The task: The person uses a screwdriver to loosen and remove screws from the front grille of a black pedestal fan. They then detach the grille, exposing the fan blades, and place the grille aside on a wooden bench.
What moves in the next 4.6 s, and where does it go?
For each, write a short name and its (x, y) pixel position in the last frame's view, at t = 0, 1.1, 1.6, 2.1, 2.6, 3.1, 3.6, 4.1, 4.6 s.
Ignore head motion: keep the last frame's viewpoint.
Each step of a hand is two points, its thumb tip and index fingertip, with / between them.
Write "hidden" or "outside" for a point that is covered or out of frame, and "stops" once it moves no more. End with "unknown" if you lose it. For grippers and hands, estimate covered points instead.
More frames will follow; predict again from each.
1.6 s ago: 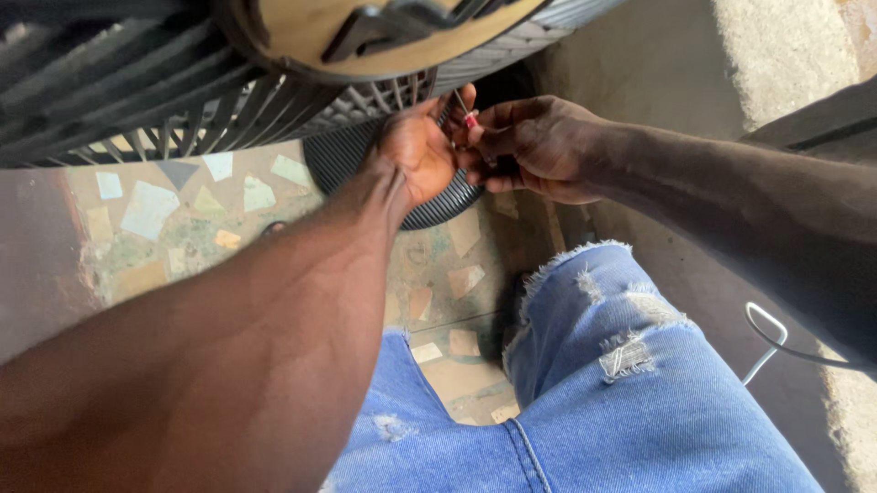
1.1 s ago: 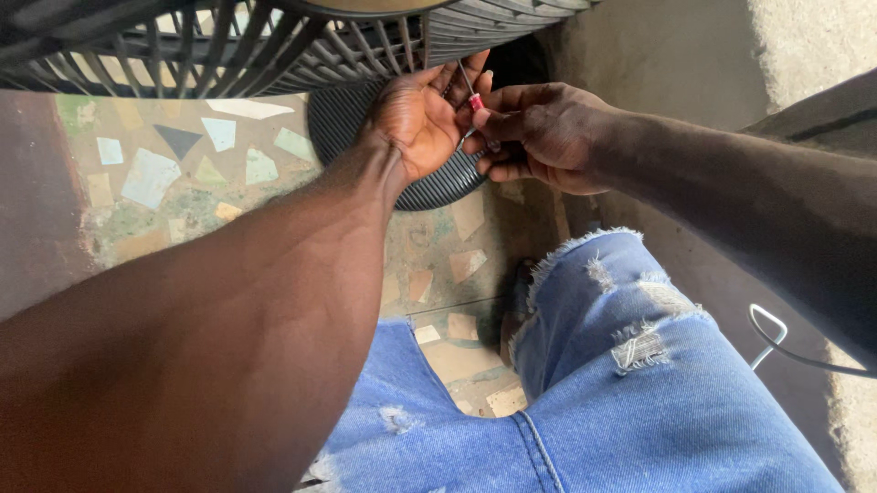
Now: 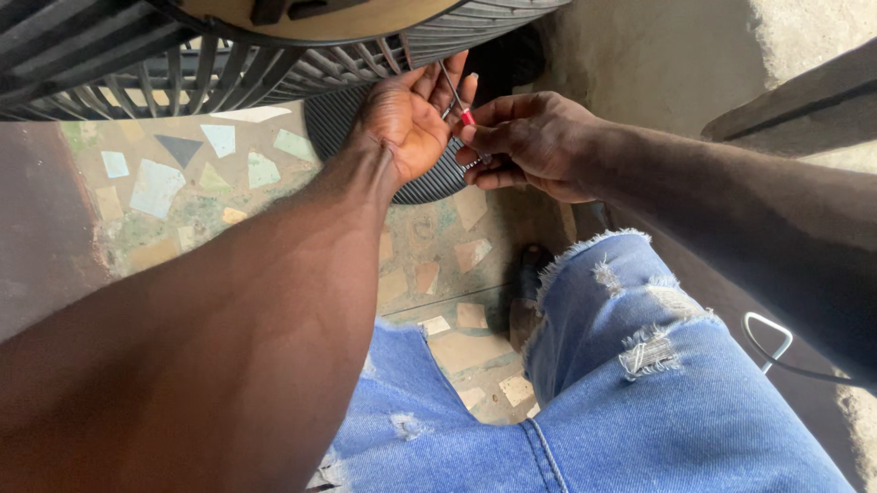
red and clear-handled screwdriver: (466, 119) (487, 102) (476, 100) (483, 107) (489, 108) (491, 131) (506, 112) (500, 108) (489, 118)
left hand: (427, 58)/(445, 50) (435, 49)/(454, 45) (433, 48)/(448, 51) (446, 51)/(459, 48) (447, 63)/(471, 67) (448, 85)/(456, 85) (442, 39)/(456, 33) (431, 71)/(448, 74) (438, 77)/(455, 67)
right hand: (467, 129)/(465, 129) (493, 112)/(482, 124) (481, 114)/(471, 124) (489, 126)/(482, 135) (495, 127)/(489, 133) (502, 148)/(495, 147) (516, 124)/(510, 125) (509, 121)/(503, 128) (496, 132)/(491, 136)

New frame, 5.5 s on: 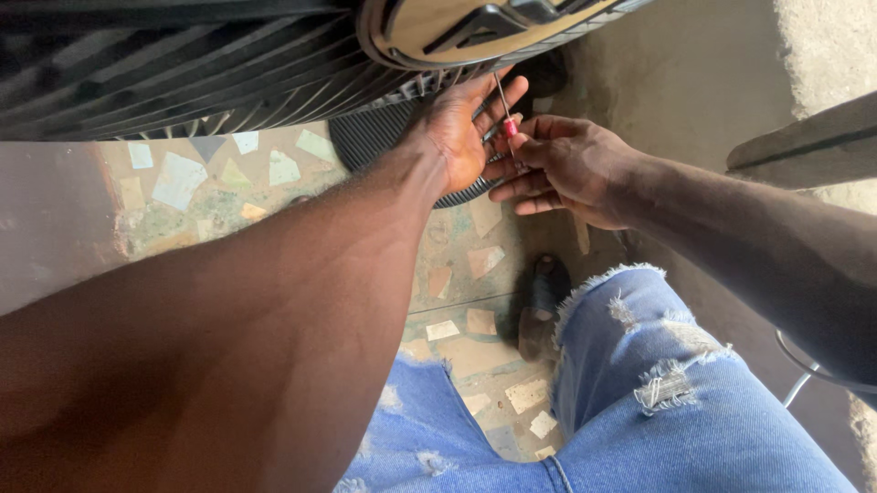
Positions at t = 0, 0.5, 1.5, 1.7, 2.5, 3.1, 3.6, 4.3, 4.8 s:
red and clear-handled screwdriver: (510, 127) (513, 117) (515, 107) (518, 106) (519, 107) (519, 104) (523, 98) (528, 106) (527, 93)
left hand: (494, 69)/(511, 67) (489, 61)/(510, 54) (490, 45)/(502, 42) (496, 42)/(510, 43) (495, 47)/(509, 52) (492, 44)/(509, 40) (490, 46)/(514, 38) (504, 47)/(519, 46) (496, 41)/(518, 30)
right hand: (514, 133)/(498, 151) (517, 123)/(501, 137) (521, 116)/(505, 130) (523, 113)/(504, 127) (524, 113)/(506, 125) (521, 112)/(504, 123) (527, 108)/(508, 117) (532, 113)/(513, 123) (531, 95)/(522, 110)

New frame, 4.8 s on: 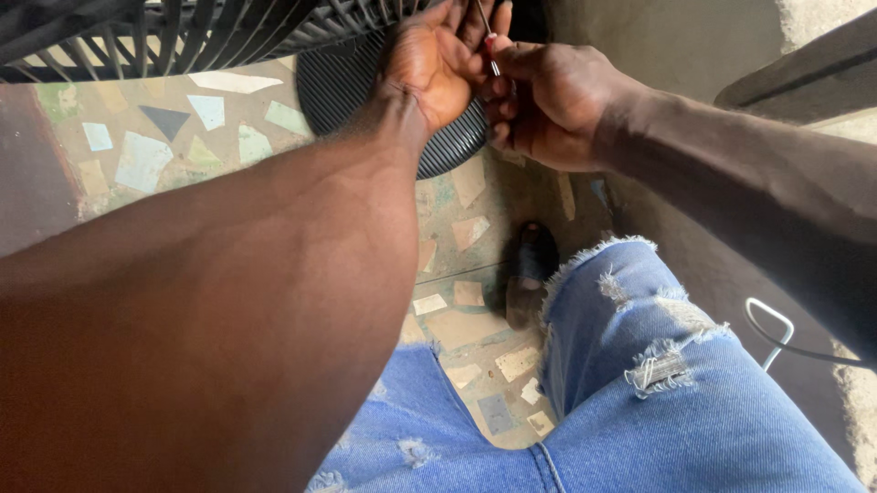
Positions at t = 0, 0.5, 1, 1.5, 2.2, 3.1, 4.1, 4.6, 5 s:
red and clear-handled screwdriver: (492, 44) (496, 30) (497, 29) (498, 28) (501, 37) (527, 41) (532, 60) (536, 70) (532, 50)
left hand: outside outside outside/(486, 9) (475, 7)/(492, 23) (470, 19)/(509, 2) (492, 11)/outside (491, 5)/outside stops
right hand: (497, 46)/(488, 63) (496, 44)/(487, 58) (502, 12)/(492, 42) (498, 6)/(495, 50) (507, 48)/(492, 65) (526, 56)/(516, 52) (543, 53)/(521, 74) (545, 55)/(534, 66) (543, 56)/(528, 66)

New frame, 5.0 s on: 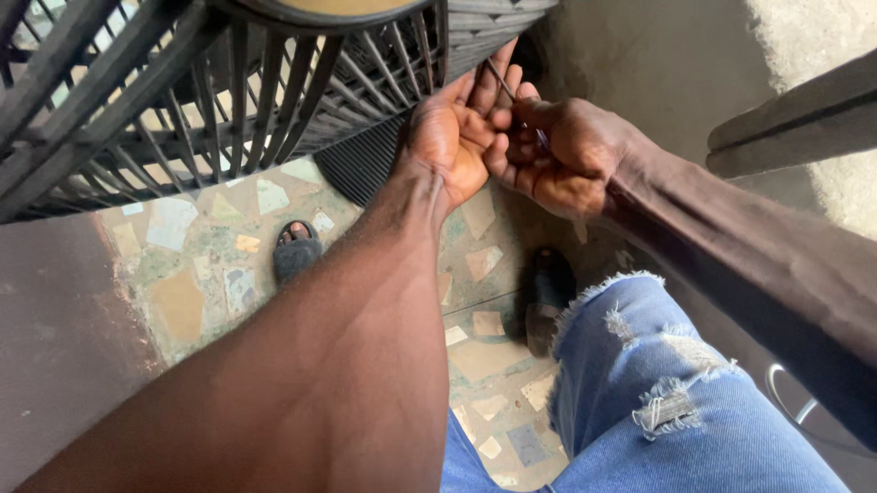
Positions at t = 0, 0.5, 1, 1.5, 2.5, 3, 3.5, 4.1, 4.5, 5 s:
red and clear-handled screwdriver: (514, 99) (514, 105) (523, 104) (520, 115) (514, 121) (507, 124) (508, 117) (507, 116) (502, 116) (520, 123)
left hand: (470, 62)/(503, 51) (467, 63)/(496, 52) (458, 74)/(484, 63) (451, 82)/(476, 61) (450, 90)/(478, 67) (451, 80)/(478, 71) (443, 84)/(468, 59) (443, 75)/(472, 59) (440, 71)/(466, 63) (441, 69)/(459, 58)
right hand: (525, 103)/(510, 115) (520, 100)/(509, 118) (525, 85)/(515, 113) (516, 82)/(509, 113) (520, 95)/(512, 121) (512, 105)/(504, 122) (509, 86)/(502, 115) (512, 98)/(500, 106) (501, 90)/(494, 105) (519, 101)/(515, 108)

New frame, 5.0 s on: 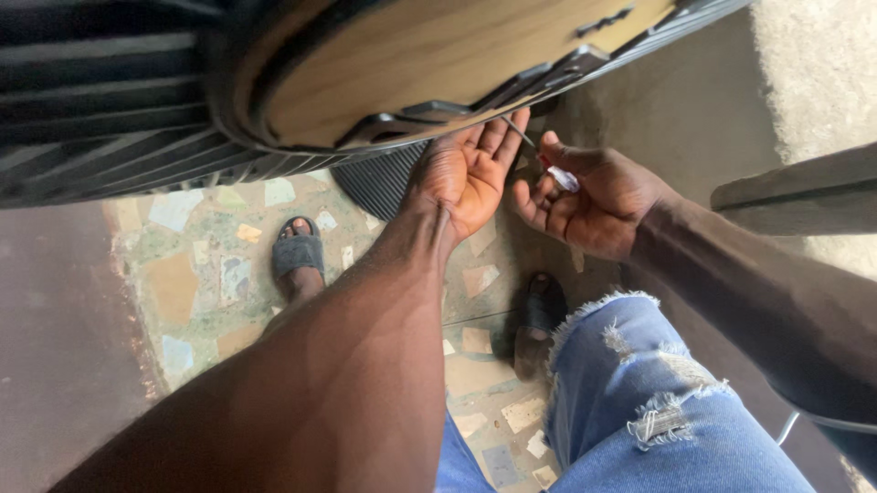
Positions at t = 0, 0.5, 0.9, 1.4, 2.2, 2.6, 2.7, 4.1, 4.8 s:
red and clear-handled screwdriver: (544, 162) (551, 172) (571, 191) (609, 210) outside outside outside outside outside
left hand: (476, 101)/(493, 93) (476, 105)/(484, 106) (476, 107)/(493, 105) (529, 195)/(537, 187) outside unknown
right hand: (546, 141)/(542, 147) (561, 152)/(558, 161) (587, 175)/(585, 183) (655, 200)/(648, 216) outside outside outside outside unknown

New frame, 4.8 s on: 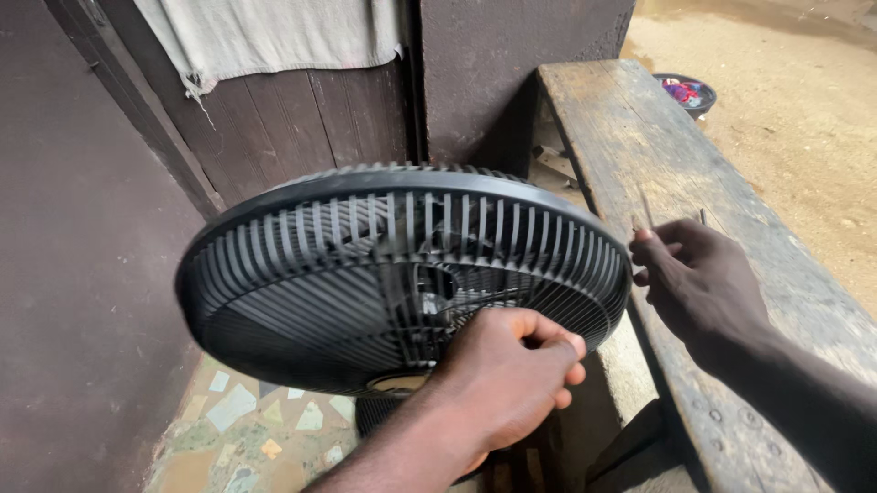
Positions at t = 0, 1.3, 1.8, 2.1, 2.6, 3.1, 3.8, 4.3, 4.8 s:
red and clear-handled screwdriver: (651, 226) (755, 287) (755, 283) (753, 292) (748, 316) stops
left hand: (572, 349)/(570, 371) (688, 368)/(674, 376) (761, 325)/(744, 336) (731, 278)/(713, 285) (274, 291)/(248, 285) (165, 304)/(128, 277) (101, 283)/(135, 306) (93, 262)/(152, 314) (81, 257)/(142, 317)
right hand: (639, 239)/(633, 257) (739, 299)/(765, 309) (769, 284)/(782, 290) (762, 192)/(755, 215) (603, 291)/(627, 297) (521, 322)/(612, 278) (534, 317)/(610, 291) (537, 307)/(606, 280) (546, 311)/(619, 286)

